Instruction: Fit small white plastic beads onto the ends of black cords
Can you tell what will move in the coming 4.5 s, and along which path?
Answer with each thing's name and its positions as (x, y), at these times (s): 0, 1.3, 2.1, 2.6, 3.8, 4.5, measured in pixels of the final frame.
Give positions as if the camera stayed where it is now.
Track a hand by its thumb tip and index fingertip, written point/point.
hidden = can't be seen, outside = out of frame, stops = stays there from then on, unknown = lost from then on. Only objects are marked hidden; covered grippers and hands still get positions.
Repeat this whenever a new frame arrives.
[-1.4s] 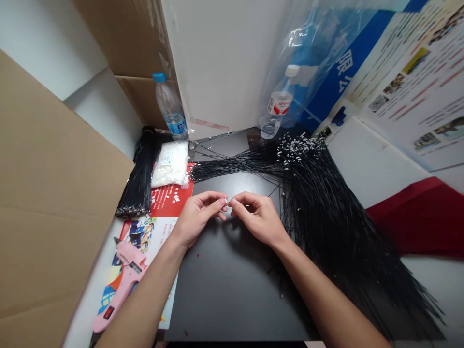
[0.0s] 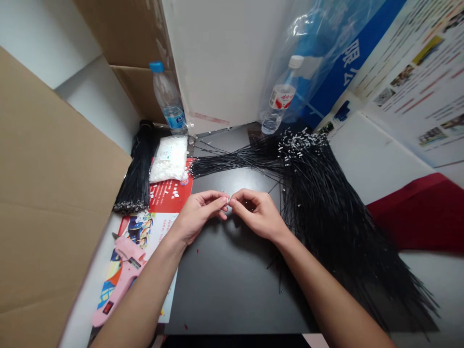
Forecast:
black cord: (233, 204) (233, 204) (233, 205) (231, 205) (231, 203) (240, 212)
small white plastic bead: (228, 200) (228, 201) (228, 202) hidden hidden (208, 192)
left hand: (231, 199)/(229, 200) (234, 201)/(230, 202) (234, 201)/(230, 201) (233, 200)/(228, 200) (233, 199)/(227, 199) (214, 186)/(203, 184)
right hand: (229, 202)/(229, 210) (230, 201)/(229, 211) (231, 203)/(231, 210) (230, 203)/(228, 208) (230, 203)/(226, 207) (269, 229)/(269, 238)

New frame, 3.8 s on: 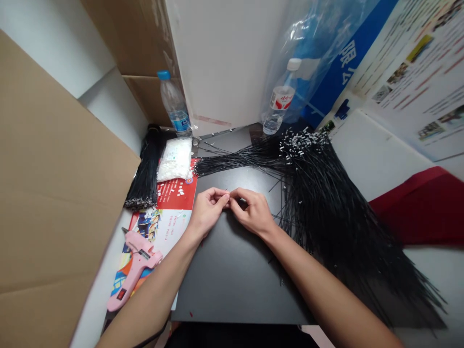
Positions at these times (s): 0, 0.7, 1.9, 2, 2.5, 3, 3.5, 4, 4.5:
black cord: (233, 198) (242, 205) hidden hidden hidden hidden hidden hidden hidden
black cord: hidden hidden hidden hidden hidden (224, 155) (262, 3) (238, 197) (239, 197)
small white plastic bead: hidden hidden hidden hidden hidden hidden hidden (222, 192) (233, 195)
left hand: (235, 194)/(229, 195) (217, 181)/(206, 180) (161, 189)/(176, 185) (163, 191)/(177, 188) (177, 191)/(181, 192) (183, 188)/(187, 184) (184, 185)/(189, 187) (227, 192)/(224, 186) (237, 195)/(232, 195)
right hand: (232, 198)/(228, 202) (269, 221)/(270, 230) (312, 172)/(321, 160) (312, 165)/(322, 154) (248, 155)/(247, 150) (199, 166)/(201, 170) unknown

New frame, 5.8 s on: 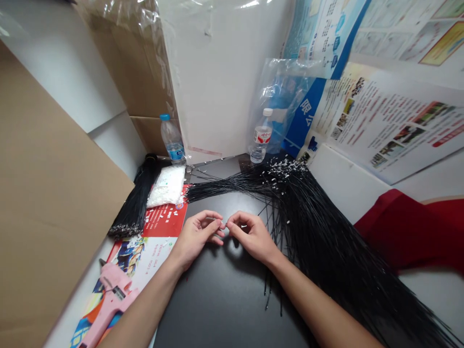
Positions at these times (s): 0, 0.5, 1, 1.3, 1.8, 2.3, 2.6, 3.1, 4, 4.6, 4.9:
small white plastic bead: (222, 223) (222, 223) (223, 225) (223, 226) (223, 227) hidden hidden hidden (206, 213) hidden hidden
left hand: (227, 220)/(223, 220) (227, 220)/(221, 215) (227, 224)/(219, 216) (227, 224)/(219, 215) (227, 225)/(219, 216) (229, 223)/(217, 217) (227, 220)/(213, 215) (227, 219)/(213, 214) (204, 207)/(199, 208) (164, 213)/(169, 212) (167, 213)/(172, 215)
right hand: (226, 224)/(227, 230) (226, 224)/(227, 230) (225, 228)/(227, 235) (225, 229)/(227, 235) (225, 230)/(228, 235) (227, 228)/(228, 235) (225, 226)/(223, 231) (226, 224)/(224, 231) (232, 237)/(232, 237) (283, 194)/(292, 202) (206, 198)/(205, 198)

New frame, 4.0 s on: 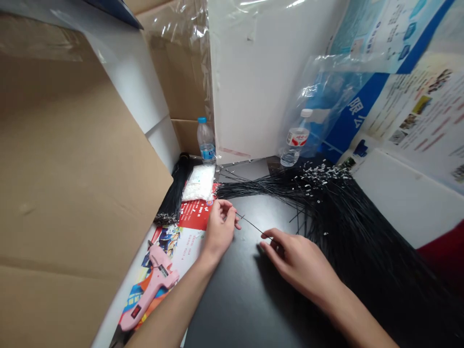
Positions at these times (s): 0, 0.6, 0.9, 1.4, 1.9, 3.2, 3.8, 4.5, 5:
black cord: hidden hidden hidden (242, 186) (246, 185) (376, 44) (399, 24) (327, 129) (290, 185)
left hand: (236, 207)/(230, 208) (196, 209)/(200, 208) (199, 209)/(202, 211) (214, 201)/(215, 199) (230, 199)/(225, 199) (242, 209)/(236, 207) (242, 210)/(236, 208) (244, 210)/(237, 210) (247, 214)/(243, 210)
right hand: (263, 240)/(262, 240) (322, 203)/(332, 213) (237, 199)/(235, 199) (221, 197)/(216, 196) (234, 181)/(229, 184) outside outside unknown

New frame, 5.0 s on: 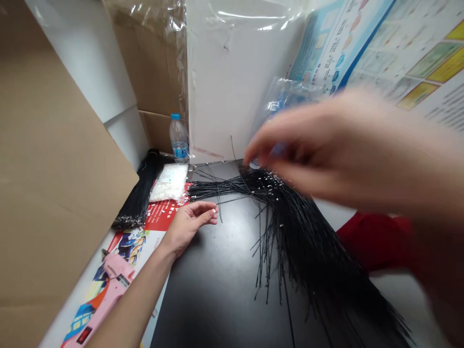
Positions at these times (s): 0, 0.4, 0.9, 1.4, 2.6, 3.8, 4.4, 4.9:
black cord: (257, 184) (229, 217) (231, 222) (231, 223) (233, 222) (232, 225) stops
small white plastic bead: hidden (222, 215) (226, 219) (226, 219) (227, 219) (227, 222) stops
left hand: (221, 211)/(217, 207) (227, 216)/(223, 213) (229, 219)/(225, 218) (231, 218)/(227, 219) (230, 219)/(227, 217) (231, 222)/(227, 220) (231, 225)/(229, 224) (231, 226)/(229, 226)
right hand: (281, 123)/(262, 135) (227, 215)/(224, 217) (229, 218)/(226, 225) (228, 219)/(229, 222) (230, 219)/(231, 224) (230, 225)/(230, 230) (231, 228)/(230, 233) (230, 230)/(229, 235)

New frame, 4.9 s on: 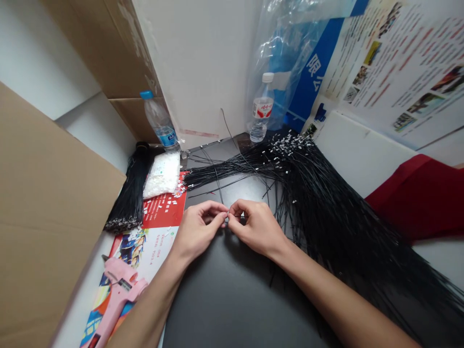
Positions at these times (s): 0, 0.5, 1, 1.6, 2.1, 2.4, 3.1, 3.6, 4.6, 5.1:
black cord: (231, 214) (230, 214) (231, 213) (226, 210) (261, 190) hidden hidden hidden hidden hidden
black cord: hidden hidden hidden hidden (264, 251) (264, 251) (219, 217) (219, 218) (235, 215) (236, 215)
small white plastic bead: (225, 212) (224, 211) hidden hidden (219, 188) hidden hidden hidden hidden hidden
left hand: (231, 214)/(229, 213) (229, 210)/(223, 208) (232, 211)/(222, 209) (224, 204)/(216, 205) (211, 197)/(206, 196) (221, 217)/(219, 216) (217, 210)/(222, 215) (163, 205)/(174, 197) (230, 209)/(226, 201) (231, 212)/(229, 210)
right hand: (231, 218)/(230, 223) (228, 215)/(228, 219) (228, 214)/(229, 219) (225, 213)/(221, 213) (305, 198)/(305, 214) (312, 173)/(320, 172) (223, 215)/(225, 217) (227, 213)/(224, 218) (232, 209)/(227, 211) (232, 213)/(232, 218)

